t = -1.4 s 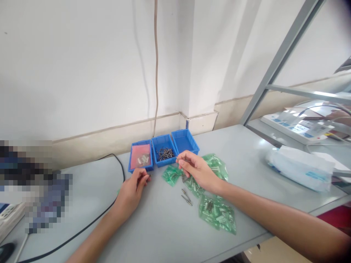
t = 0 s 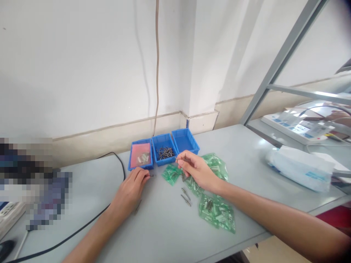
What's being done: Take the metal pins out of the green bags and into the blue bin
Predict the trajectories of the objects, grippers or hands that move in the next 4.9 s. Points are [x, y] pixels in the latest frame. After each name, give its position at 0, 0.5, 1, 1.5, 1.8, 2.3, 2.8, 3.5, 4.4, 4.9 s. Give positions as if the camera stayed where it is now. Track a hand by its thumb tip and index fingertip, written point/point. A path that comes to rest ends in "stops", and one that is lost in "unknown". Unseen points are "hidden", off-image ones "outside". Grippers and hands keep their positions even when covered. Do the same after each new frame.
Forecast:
small bunch of metal pins: [151, 176] [151, 177] [151, 179] [152, 176] [153, 175] [154, 178] [154, 179] [152, 178] [153, 179] [162, 187]
single metal pin: [177, 159] [177, 158] [177, 158] [177, 158] [176, 165] [176, 159] [174, 167] [175, 163] [175, 156] hidden
left hand: [147, 178]/[149, 178] [148, 178]/[149, 179] [149, 179]/[145, 185] [147, 178]/[149, 177] [148, 179]/[150, 178] [149, 180]/[149, 180] [150, 181]/[150, 183] [149, 180]/[148, 184] [150, 178]/[149, 185] [157, 185]/[158, 189]
right hand: [178, 160]/[178, 164] [179, 159]/[178, 165] [178, 159]/[178, 166] [178, 160]/[178, 166] [177, 165]/[179, 168] [179, 161]/[178, 167] [175, 168]/[178, 171] [176, 164]/[177, 169] [179, 157]/[178, 159] [171, 181]/[166, 176]

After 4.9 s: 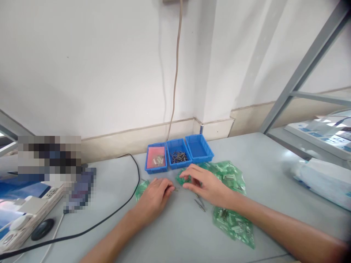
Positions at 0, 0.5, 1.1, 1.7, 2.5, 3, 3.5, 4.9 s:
small bunch of metal pins: [176, 190] [177, 195] hidden hidden [165, 190] [175, 214] [174, 194] [161, 178]
left hand: [171, 187]/[172, 191] [173, 191]/[172, 194] [165, 184]/[159, 190] [165, 184]/[161, 189] [163, 191]/[159, 197] [175, 211]/[175, 214] [171, 192]/[173, 195] [162, 176]/[158, 188]
right hand: [186, 184]/[181, 179] [187, 190]/[187, 194] [190, 175]/[200, 181] [192, 164]/[196, 176] [192, 167]/[203, 174] [193, 163]/[201, 167] [194, 161]/[197, 167] [195, 160]/[194, 164]

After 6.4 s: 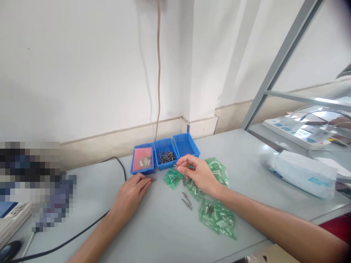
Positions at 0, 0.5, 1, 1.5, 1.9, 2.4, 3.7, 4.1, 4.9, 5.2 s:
small bunch of metal pins: [153, 180] [152, 179] [151, 180] [151, 180] [151, 178] [150, 175] [147, 174] [149, 178] [164, 191] [164, 190]
left hand: [149, 183]/[151, 181] [148, 182]/[149, 181] [147, 183]/[149, 182] [145, 184]/[149, 182] [151, 180]/[152, 182] [150, 180]/[152, 181] [146, 177]/[148, 183] [149, 179]/[149, 189] [160, 194]/[162, 198] [160, 193]/[163, 195]
right hand: [178, 167]/[178, 166] [181, 161]/[178, 163] [179, 164]/[177, 164] [180, 163]/[179, 165] [180, 161]/[181, 167] [180, 160]/[180, 167] [179, 166]/[180, 169] [178, 168]/[180, 170] [176, 174]/[170, 164] [174, 189]/[180, 188]

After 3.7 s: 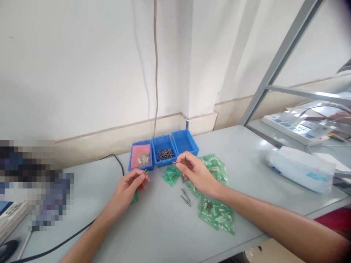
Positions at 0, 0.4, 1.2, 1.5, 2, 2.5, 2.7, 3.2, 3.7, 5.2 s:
small bunch of metal pins: [145, 172] [148, 175] [162, 188] [163, 187] [164, 189] [164, 192] [167, 196] [147, 177] hidden [152, 178]
left hand: [144, 174]/[146, 181] [147, 177]/[147, 186] [158, 192]/[161, 195] [159, 190]/[161, 192] [158, 191]/[163, 189] [160, 193]/[163, 192] [162, 196]/[164, 197] [141, 181]/[144, 180] [143, 180]/[142, 182] [147, 180]/[150, 179]
right hand: [178, 163]/[179, 166] [176, 165]/[178, 167] [175, 171]/[168, 161] [173, 187]/[178, 185] [178, 178]/[175, 179] [176, 181]/[177, 177] [177, 178]/[178, 180] [178, 176]/[179, 177] [178, 175]/[179, 177] [177, 169]/[175, 171]

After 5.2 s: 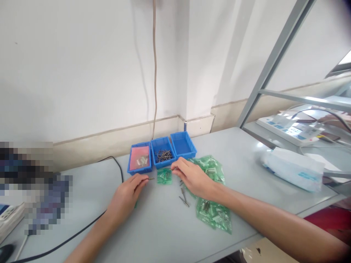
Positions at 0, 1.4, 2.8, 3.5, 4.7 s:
single metal pin: [171, 169] [174, 165] [176, 158] [170, 171] [171, 163]
right hand: [175, 170]/[173, 172] [176, 164]/[179, 171] [177, 161]/[176, 168] [171, 175]/[175, 173] [175, 165]/[175, 170]

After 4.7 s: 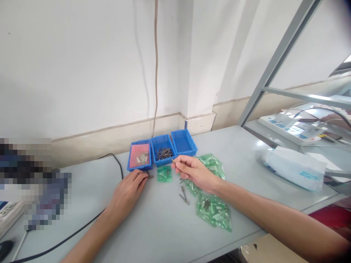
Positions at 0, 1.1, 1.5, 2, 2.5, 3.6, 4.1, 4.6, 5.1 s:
small bunch of metal pins: [149, 174] [150, 178] [151, 177] [156, 186] [153, 182] [150, 177] stops
left hand: [146, 179]/[148, 178] [146, 180]/[148, 179] [147, 179]/[149, 179] [151, 185]/[154, 186] [148, 183]/[150, 182] [147, 180]/[148, 182] stops
right hand: [175, 163]/[176, 168] [174, 164]/[176, 168] [175, 163]/[176, 168] [175, 163]/[176, 168] [179, 159]/[178, 166] [175, 163]/[179, 166] [177, 158]/[177, 165] [177, 159]/[178, 162] [172, 169]/[176, 169]

